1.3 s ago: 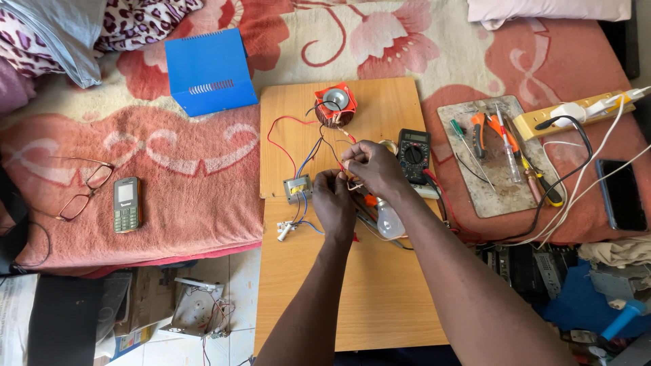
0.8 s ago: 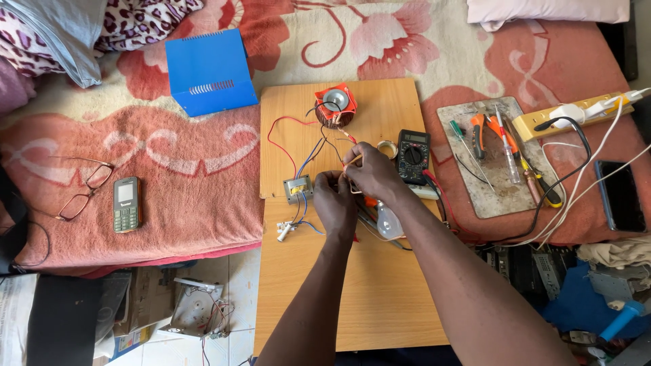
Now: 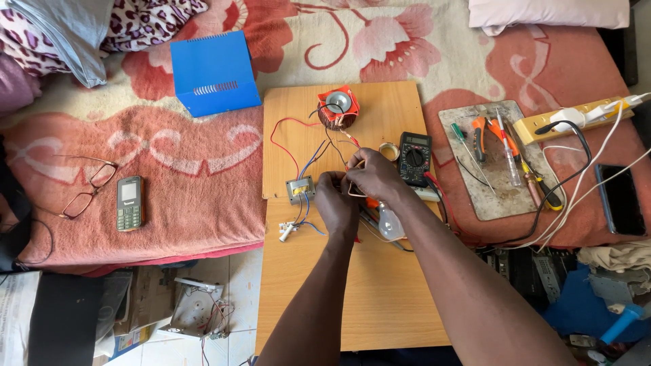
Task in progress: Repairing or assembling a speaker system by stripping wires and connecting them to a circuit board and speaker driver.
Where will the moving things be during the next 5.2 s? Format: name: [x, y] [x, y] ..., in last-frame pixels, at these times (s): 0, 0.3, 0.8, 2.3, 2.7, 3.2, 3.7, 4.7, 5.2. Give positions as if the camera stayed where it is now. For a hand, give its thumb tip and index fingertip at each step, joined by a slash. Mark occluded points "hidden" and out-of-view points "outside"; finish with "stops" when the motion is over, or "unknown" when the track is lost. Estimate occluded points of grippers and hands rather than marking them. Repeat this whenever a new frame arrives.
left hand: [347, 176]/[346, 178] [346, 175]/[346, 177] [341, 173]/[344, 174] [346, 177]/[350, 179] [346, 177]/[349, 178] [340, 175]/[342, 173] [337, 181]/[343, 168] [341, 167]/[341, 167] [333, 170]/[338, 170]

